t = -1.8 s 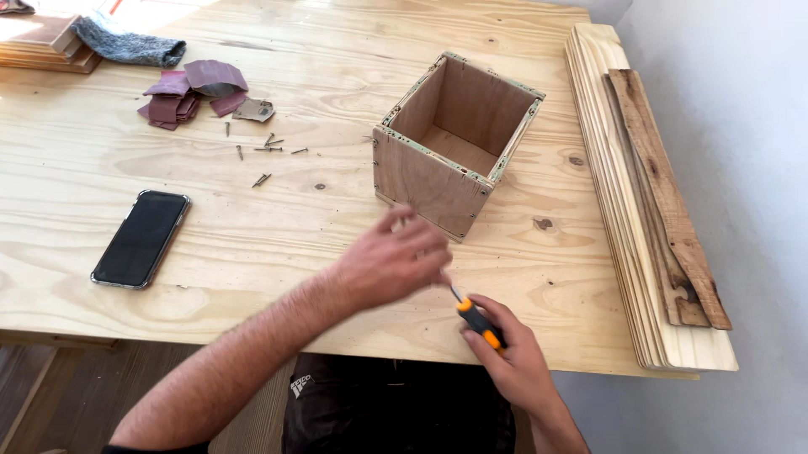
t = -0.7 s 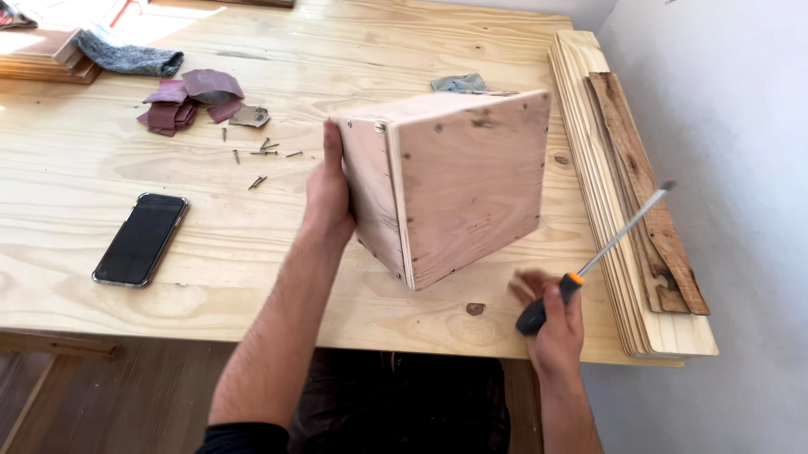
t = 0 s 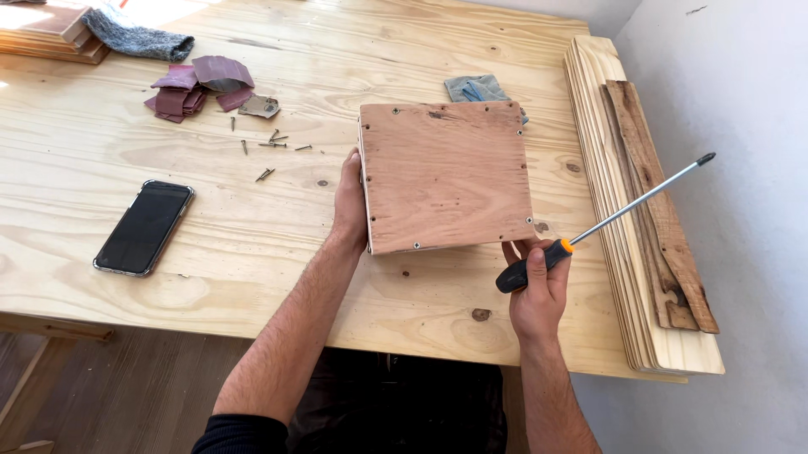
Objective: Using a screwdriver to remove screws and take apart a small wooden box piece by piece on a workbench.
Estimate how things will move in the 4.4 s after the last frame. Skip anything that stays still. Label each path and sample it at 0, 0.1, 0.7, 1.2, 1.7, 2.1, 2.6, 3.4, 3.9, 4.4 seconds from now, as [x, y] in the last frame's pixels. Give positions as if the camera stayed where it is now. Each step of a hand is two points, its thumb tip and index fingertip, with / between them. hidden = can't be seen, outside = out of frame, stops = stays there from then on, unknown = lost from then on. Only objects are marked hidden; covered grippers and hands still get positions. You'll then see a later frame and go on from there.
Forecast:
black and orange screwdriver: [566, 246] [563, 242] [553, 223] [484, 173] [479, 113] [457, 85] [434, 91] [420, 109] [425, 102] [436, 97]
square plywood panel: [444, 175] [445, 173] [440, 153] [431, 155] stops
small metal screw: [417, 245] [415, 240] [408, 199] [403, 200] stops
small metal screw: [529, 219] [528, 216] [519, 189] hidden hidden hidden hidden hidden hidden hidden
left hand: [358, 152]/[360, 143] [357, 147]/[357, 136] [337, 142]/[356, 134] [424, 134]/[436, 99] [428, 172]/[431, 184] [424, 158]/[426, 176] [411, 164]/[420, 182] [410, 187]/[415, 182] [406, 187]/[432, 185] [407, 187]/[434, 186]
right hand: [541, 251]/[537, 249] [537, 248]/[536, 246] [531, 234]/[527, 233] [507, 214]/[513, 170] [574, 41]/outside [480, 46]/outside [436, 64]/outside [437, 74]/[425, 48] [453, 63]/[439, 28] [461, 61]/[460, 6]

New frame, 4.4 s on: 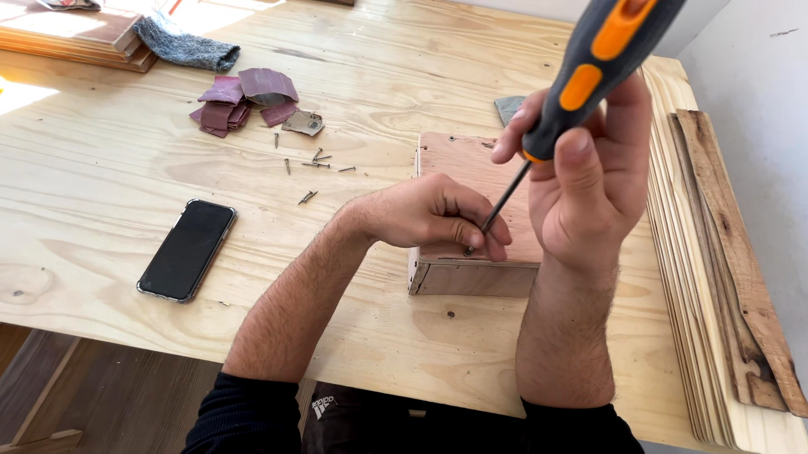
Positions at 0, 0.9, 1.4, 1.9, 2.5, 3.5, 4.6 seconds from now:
black and orange screwdriver: [534, 154] [531, 145] [567, 142] [695, 158] [724, 155] [703, 162] [703, 153]
small metal screw: [468, 252] [470, 251] [471, 250] [469, 248] hidden hidden [366, 179]
left hand: [484, 243]/[511, 240] [483, 250]/[489, 250] [468, 258]/[479, 254] [471, 256]/[497, 236] [465, 246]/[484, 251] [338, 156]/[338, 158] [635, 232]/[634, 236]
right hand: [585, 126]/[589, 62] [534, 143]/[553, 69] [551, 130]/[605, 33] [760, 118]/outside [767, 85]/outside [754, 94]/[787, 49] [786, 134]/[762, 85]

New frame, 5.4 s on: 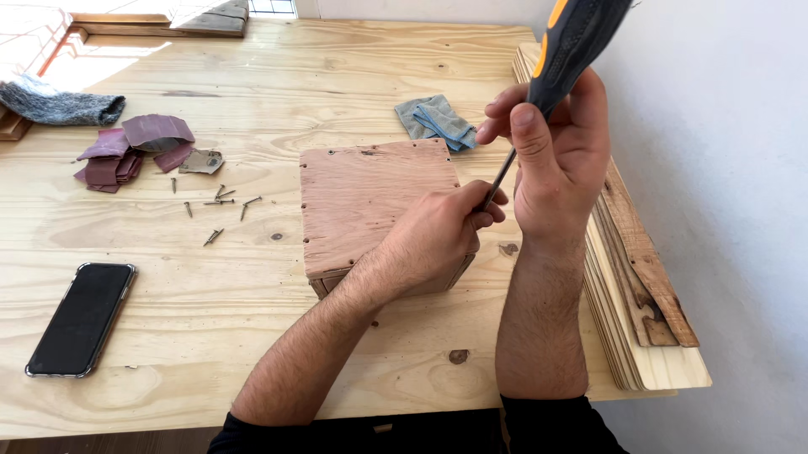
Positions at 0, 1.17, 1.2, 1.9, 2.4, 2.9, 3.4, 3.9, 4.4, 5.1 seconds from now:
black and orange screwdriver: [528, 126] [536, 126] [539, 127] [582, 116] [549, 126] [554, 125] [530, 133] [487, 140] [496, 141] [491, 161]
small metal screw: hidden [476, 225] [476, 225] [317, 229] [209, 231] stops
small metal screw: [448, 159] [448, 159] [448, 159] [448, 159] [448, 159] [466, 177] [447, 252] hidden hidden hidden
small metal screw: [331, 151] [331, 151] [331, 151] [331, 151] [331, 151] [350, 146] [435, 149] [426, 156] stops
left hand: [485, 219]/[500, 205] [481, 232]/[467, 226] [482, 232]/[468, 224] [252, 192]/[242, 206] [329, 253]/[307, 218] [308, 232]/[295, 198] [310, 139]/[332, 144] [457, 244]/[445, 242] [457, 250]/[447, 248] [462, 249]/[461, 251]
right hand: [524, 110]/[536, 71] [552, 101]/[560, 56] [554, 102]/[562, 54] [624, 82]/[621, 39] [575, 88]/[570, 54] [577, 86]/[575, 62] [552, 95]/[567, 70] [488, 116]/[515, 81] [484, 135]/[496, 100] [494, 138]/[504, 82]

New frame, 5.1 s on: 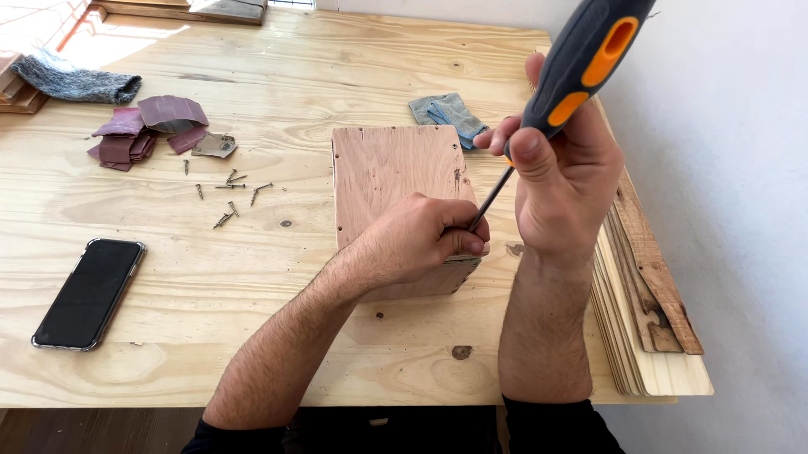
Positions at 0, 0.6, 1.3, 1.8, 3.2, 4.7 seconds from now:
black and orange screwdriver: [516, 156] [511, 158] [512, 158] [516, 154] [610, 152] [564, 147]
small plywood box: [404, 217] [404, 217] [404, 217] [404, 217] [404, 217] [385, 211]
square plywood panel: [403, 189] [403, 189] [403, 189] [403, 189] [403, 189] [383, 182]
small metal screw: hidden hidden [453, 247] hidden [239, 191] hidden
small metal screw: [454, 146] [454, 146] [454, 146] [454, 146] [454, 146] [440, 230]
left hand: [479, 244]/[477, 246] [477, 243]/[481, 246] [470, 230]/[492, 232] [477, 233]/[487, 236] [250, 190]/[244, 198] [313, 117]/[311, 121]
right hand: [525, 131]/[536, 77] [510, 151]/[533, 105] [555, 131]/[533, 93] [527, 137]/[549, 86] [665, 105]/[627, 91] [588, 98]/[567, 94]

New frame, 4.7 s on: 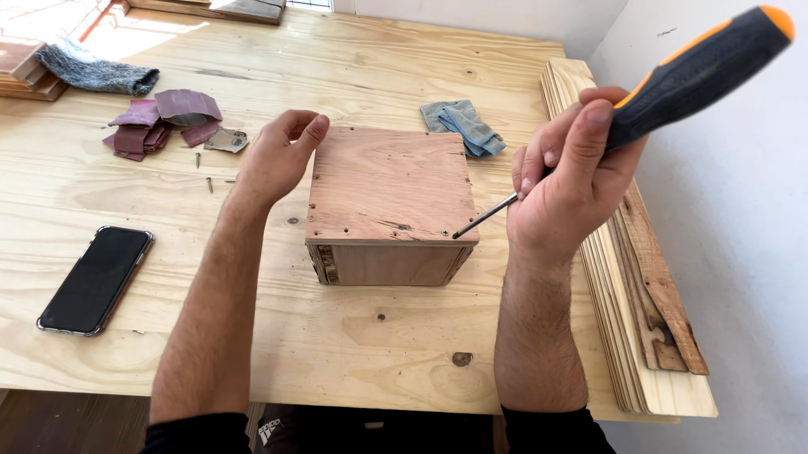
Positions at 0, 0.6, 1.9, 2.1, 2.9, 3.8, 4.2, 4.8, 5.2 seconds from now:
black and orange screwdriver: [574, 154] [512, 140] [475, 134] [491, 126] [488, 138] [488, 142] [498, 135] [507, 149] [499, 126]
left hand: [325, 115]/[323, 119] [468, 224]/[470, 226] [460, 224]/[452, 224] [462, 225]/[452, 224] [460, 222]/[460, 222] [460, 224]/[439, 230] [469, 231]/[452, 226] [472, 232]/[458, 221] [456, 222]/[457, 221]
right hand: [601, 106]/[580, 101] [513, 131]/[538, 73] [499, 116]/[497, 67] [489, 110]/[517, 69] [506, 119]/[508, 75] [495, 123]/[511, 90] [513, 118]/[538, 75] [561, 123]/[537, 85] [529, 111]/[541, 55]

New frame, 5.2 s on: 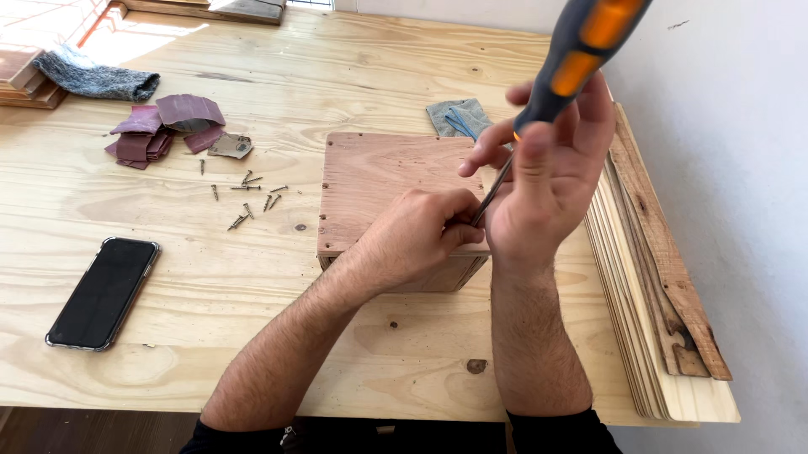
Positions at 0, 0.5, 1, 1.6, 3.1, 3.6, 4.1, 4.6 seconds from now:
black and orange screwdriver: [523, 136] [543, 138] [601, 147] [615, 144] [611, 142] [600, 143] [649, 146] [702, 147]
square plywood panel: [404, 189] [404, 189] [404, 189] [404, 189] [273, 123] [329, 111] [333, 123] [333, 123]
small metal screw: hidden hidden [472, 234] hidden hidden hidden [261, 229] [261, 229]
left hand: [474, 233]/[475, 231] [489, 252]/[457, 225] [499, 253]/[467, 228] [260, 157]/[251, 176] [244, 142]/[252, 148] [302, 148]/[306, 139] [381, 195]/[384, 184] [449, 244]/[420, 224]
right hand: [563, 125]/[572, 63] [537, 119]/[536, 77] [647, 134]/[606, 75] [674, 125]/[616, 88] [664, 113]/[608, 93] [651, 115]/[597, 95] [703, 115]/[641, 97] [772, 128]/[697, 95]

